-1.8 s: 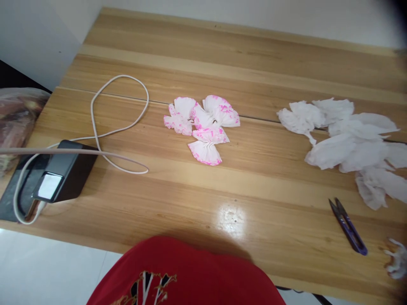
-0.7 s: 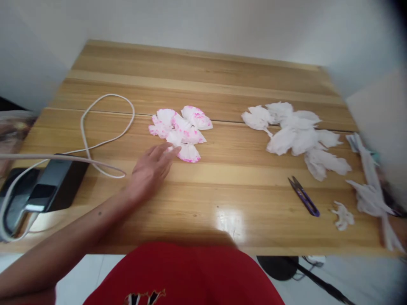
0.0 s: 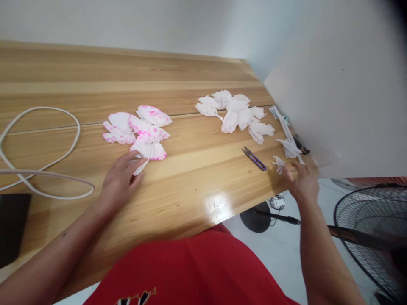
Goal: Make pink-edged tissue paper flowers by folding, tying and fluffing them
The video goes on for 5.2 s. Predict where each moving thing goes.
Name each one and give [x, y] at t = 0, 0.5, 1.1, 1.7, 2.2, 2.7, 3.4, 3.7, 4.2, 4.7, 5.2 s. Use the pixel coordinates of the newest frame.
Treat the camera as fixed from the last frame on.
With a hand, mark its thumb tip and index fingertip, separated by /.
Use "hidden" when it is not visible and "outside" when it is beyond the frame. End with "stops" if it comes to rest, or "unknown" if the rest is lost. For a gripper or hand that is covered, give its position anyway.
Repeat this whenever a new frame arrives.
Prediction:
pink-edged tissue sheet: [151, 144] [151, 144] [151, 144] [151, 144] [151, 144] [151, 144] [151, 144] [155, 144] [165, 143] [166, 152] [166, 159]
bunch of twisted white ties: [278, 164] [271, 149] [274, 146] [227, 187] [168, 228] [165, 223] stops
pink-edged tissue bow: [140, 167] [138, 167] [140, 166] [140, 166] [144, 166] [150, 160] [139, 158] [142, 157] [117, 144] [120, 150] [120, 150]
left hand: [142, 171]/[146, 160] [140, 171]/[146, 160] [141, 170]/[146, 160] [140, 169]/[147, 159] [142, 169]/[154, 157] [152, 162]/[157, 155] [146, 156]/[147, 145] [147, 158]/[149, 151] [152, 143]/[157, 142] [162, 152]/[163, 147] [171, 153]/[169, 146]
right hand: [287, 169]/[291, 165] [273, 156]/[275, 159] [279, 145]/[279, 148] [229, 185]/[224, 185] [179, 223]/[164, 216] [181, 161]/[177, 163] [180, 166]/[173, 159] [164, 147]/[168, 139] [170, 147]/[168, 138] [173, 149]/[172, 143] [173, 151]/[170, 148]

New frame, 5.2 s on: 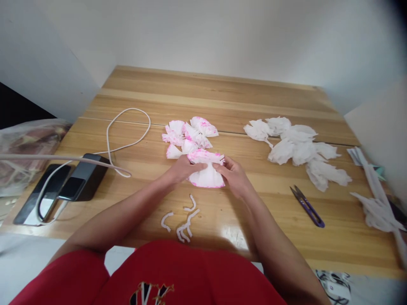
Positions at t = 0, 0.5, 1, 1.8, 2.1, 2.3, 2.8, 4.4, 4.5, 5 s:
pink-edged tissue sheet: [207, 169] [205, 166] [213, 164] [208, 161] [208, 160] [210, 169] [211, 164] [205, 160] [204, 160] [209, 162]
left hand: [211, 165]/[211, 158] [206, 163]/[206, 160] [202, 161]/[201, 156] [198, 156]/[197, 152] [198, 156]/[198, 152] [201, 159]/[199, 160] [197, 154]/[197, 149] [192, 152]/[188, 140] stops
right hand: [214, 164]/[211, 160] [217, 164]/[209, 153] [218, 160]/[216, 157] [223, 158]/[222, 158] [225, 157]/[221, 154] [217, 165]/[212, 155] [221, 158]/[220, 154] [222, 161]/[225, 152] [220, 162]/[221, 155] [228, 155]/[228, 158]

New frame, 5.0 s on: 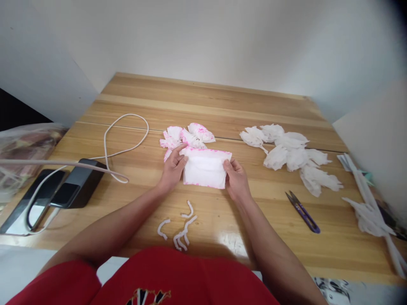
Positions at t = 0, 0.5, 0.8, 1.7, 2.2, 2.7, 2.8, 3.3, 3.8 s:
pink-edged tissue sheet: [206, 168] [207, 169] [205, 168] [208, 171] [202, 172] [200, 169] [200, 168] [197, 169] [201, 174]
right hand: [225, 161]/[224, 163] [223, 162]/[225, 162] [218, 165]/[219, 159] [222, 163]/[223, 162] [218, 164]/[214, 160] [208, 176]/[205, 166] [209, 176]/[206, 166] [211, 178]/[205, 166] [211, 173]/[208, 165]

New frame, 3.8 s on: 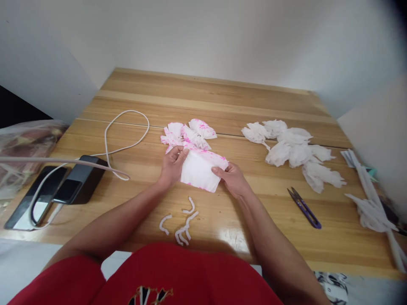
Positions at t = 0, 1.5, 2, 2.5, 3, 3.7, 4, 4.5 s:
pink-edged tissue sheet: [202, 170] [206, 164] [205, 165] [208, 164] [211, 173] [227, 156] [216, 179] [216, 179]
left hand: [190, 150]/[186, 155] [194, 157]/[191, 154] [193, 157]/[189, 155] [189, 152]/[187, 158] [207, 169]/[209, 172] [208, 162]/[210, 164] [206, 191]/[211, 190] [216, 186]/[225, 174]
right hand: [212, 169]/[209, 162] [219, 163]/[220, 161] [221, 165]/[223, 158] [226, 158]/[224, 162] [207, 174]/[210, 145] [241, 166]/[235, 167] [228, 196]/[223, 195] [228, 200]/[221, 200]

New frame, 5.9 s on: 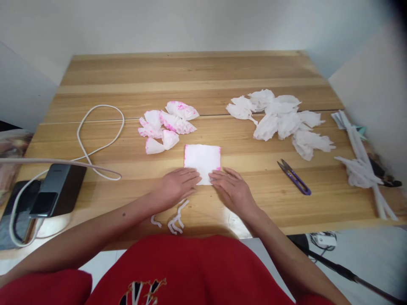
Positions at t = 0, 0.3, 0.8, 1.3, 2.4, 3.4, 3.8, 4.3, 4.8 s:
pink-edged tissue sheet: [202, 164] [203, 163] [203, 164] [202, 163] [206, 169] [207, 153] [202, 158] stops
left hand: [198, 191]/[203, 181] [196, 179]/[200, 178] [195, 183]/[198, 181] [196, 181]/[197, 181] [202, 166]/[201, 166] [191, 148]/[194, 140] [182, 140]/[180, 152] [179, 139]/[173, 151] [180, 138]/[174, 151]
right hand: [217, 185]/[211, 184] [218, 184]/[212, 183] [205, 169]/[197, 158] [206, 161]/[195, 155] [212, 164]/[208, 159] [228, 141]/[223, 146] [226, 146]/[222, 155] [227, 147]/[222, 155] [227, 146]/[220, 151]

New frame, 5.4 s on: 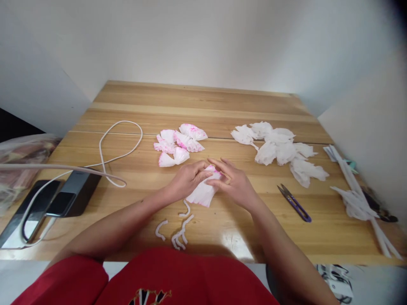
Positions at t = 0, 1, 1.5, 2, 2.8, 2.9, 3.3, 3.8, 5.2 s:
pink-edged tissue sheet: [205, 186] [202, 170] [198, 185] stops
left hand: [211, 172]/[210, 175] [194, 182]/[198, 184] [186, 202]/[188, 202] [186, 204]/[185, 205] [189, 203]/[184, 205] [189, 204]/[185, 205] [190, 204]/[184, 206] [188, 202]/[183, 205] [197, 205]/[193, 207]
right hand: [209, 180]/[208, 160] [218, 185]/[213, 186] [212, 205]/[210, 206] [211, 206]/[210, 207] [211, 207]/[209, 207] [211, 207]/[209, 205] [211, 205]/[209, 205] [210, 203]/[211, 203] [210, 208]/[206, 209]

